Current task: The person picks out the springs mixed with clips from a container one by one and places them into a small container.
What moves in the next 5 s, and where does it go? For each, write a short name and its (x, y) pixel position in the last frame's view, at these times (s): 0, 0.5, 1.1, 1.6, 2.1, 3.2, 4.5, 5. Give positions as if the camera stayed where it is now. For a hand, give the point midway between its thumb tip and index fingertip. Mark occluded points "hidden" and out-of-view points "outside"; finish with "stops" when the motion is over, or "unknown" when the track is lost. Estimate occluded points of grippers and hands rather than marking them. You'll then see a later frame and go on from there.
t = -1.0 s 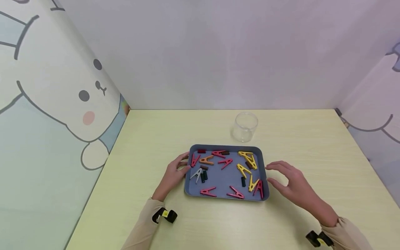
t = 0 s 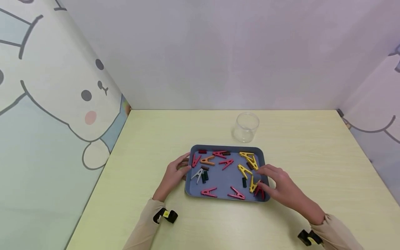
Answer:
dark green spring: (244, 183) (244, 183) (244, 183) (244, 183) (244, 183) (243, 183) (246, 177) (250, 173)
right hand: (258, 182) (253, 184) (248, 186) (246, 187) (245, 187) (242, 187) (249, 182) (251, 178)

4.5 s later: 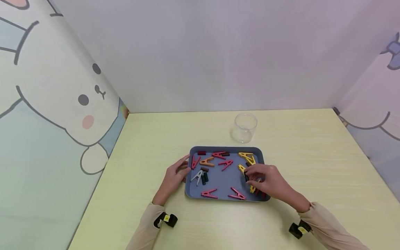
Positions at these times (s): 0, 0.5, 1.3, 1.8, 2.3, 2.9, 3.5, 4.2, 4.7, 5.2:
dark green spring: (246, 177) (249, 173) (250, 165) (252, 159) (252, 154) (254, 146) (253, 139) (253, 130) (253, 126) (252, 123)
right hand: (249, 182) (251, 177) (253, 170) (254, 164) (255, 158) (256, 151) (256, 143) (257, 134) (256, 130) (254, 126)

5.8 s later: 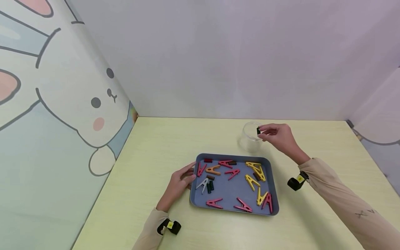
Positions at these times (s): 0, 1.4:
dark green spring: (259, 131) (255, 138)

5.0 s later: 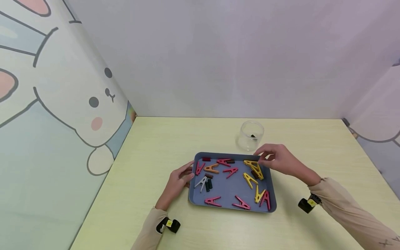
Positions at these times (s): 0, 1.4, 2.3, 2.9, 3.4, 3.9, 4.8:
right hand: (259, 162) (255, 170) (253, 177) (254, 177) (254, 178) (253, 179) (258, 174)

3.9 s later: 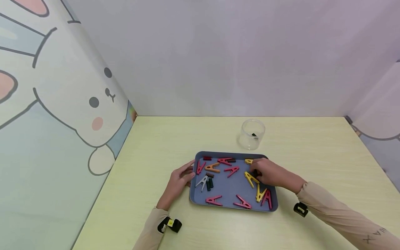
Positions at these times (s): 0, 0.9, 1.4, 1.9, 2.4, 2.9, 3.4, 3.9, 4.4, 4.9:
brown spring: (255, 173) (259, 169) (259, 168) (260, 165) (260, 161) (259, 157) (259, 154) (259, 150) (259, 146) (258, 141)
right hand: (255, 178) (259, 173) (259, 171) (262, 169) (263, 166) (263, 163) (263, 160) (262, 155) (262, 151) (262, 146)

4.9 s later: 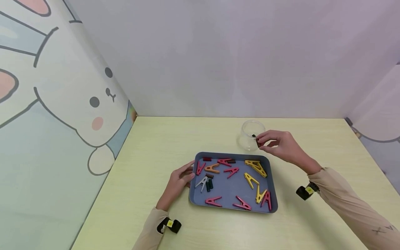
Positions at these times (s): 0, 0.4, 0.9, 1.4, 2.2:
brown spring: (259, 142) (259, 140) (259, 136) (258, 133) (258, 132)
right hand: (262, 147) (261, 144) (261, 140) (260, 137) (260, 135)

